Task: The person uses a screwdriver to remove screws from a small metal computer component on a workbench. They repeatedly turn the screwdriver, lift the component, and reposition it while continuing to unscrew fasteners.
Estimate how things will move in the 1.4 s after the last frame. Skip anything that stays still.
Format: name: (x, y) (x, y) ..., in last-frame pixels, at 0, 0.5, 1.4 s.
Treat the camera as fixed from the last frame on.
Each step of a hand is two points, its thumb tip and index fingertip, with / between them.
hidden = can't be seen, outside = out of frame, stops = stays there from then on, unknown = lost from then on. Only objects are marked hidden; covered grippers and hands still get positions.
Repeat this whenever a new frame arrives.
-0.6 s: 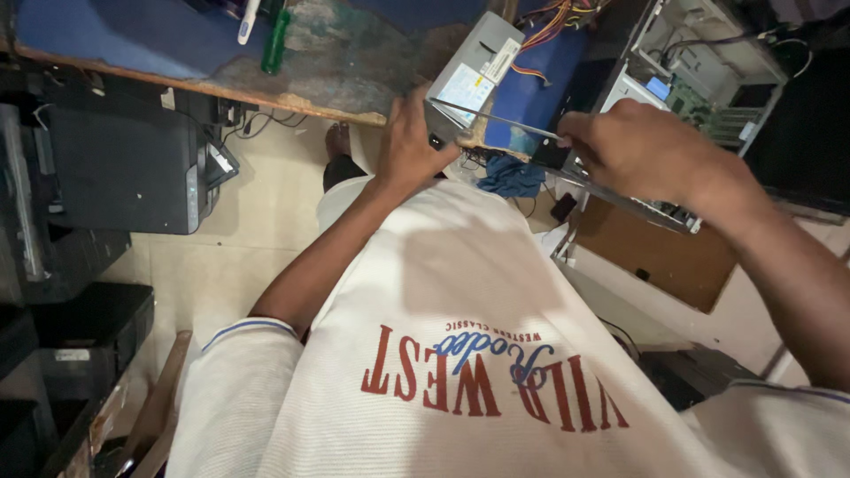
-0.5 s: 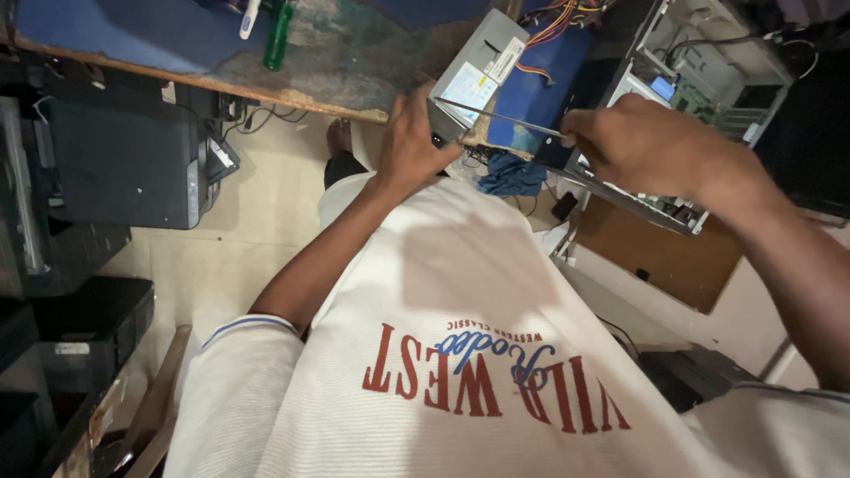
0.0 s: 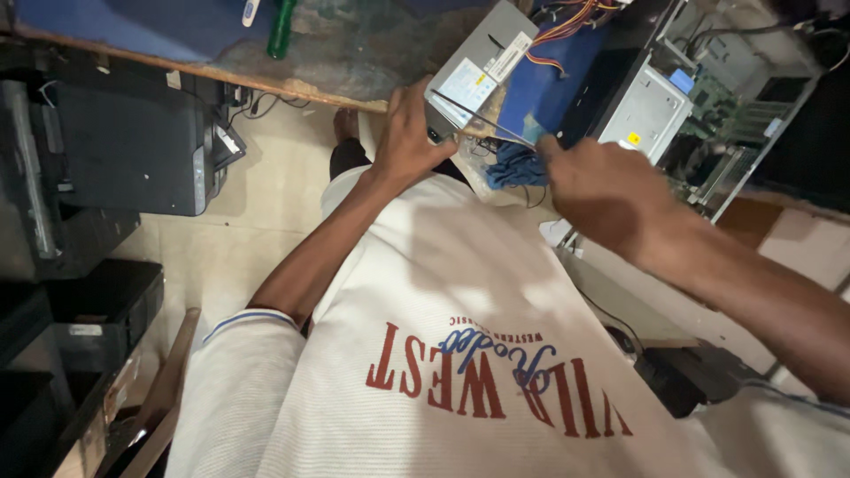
gray metal power supply with colored wires: (481, 66) (476, 71) (448, 59)
long-shaft screwdriver: (502, 130) (494, 141) (443, 141)
left hand: (452, 140)/(429, 77) (439, 142)/(422, 80) (407, 111)/(390, 50)
right hand: (575, 176)/(558, 152) (546, 185)/(536, 171) (468, 177)/(472, 183)

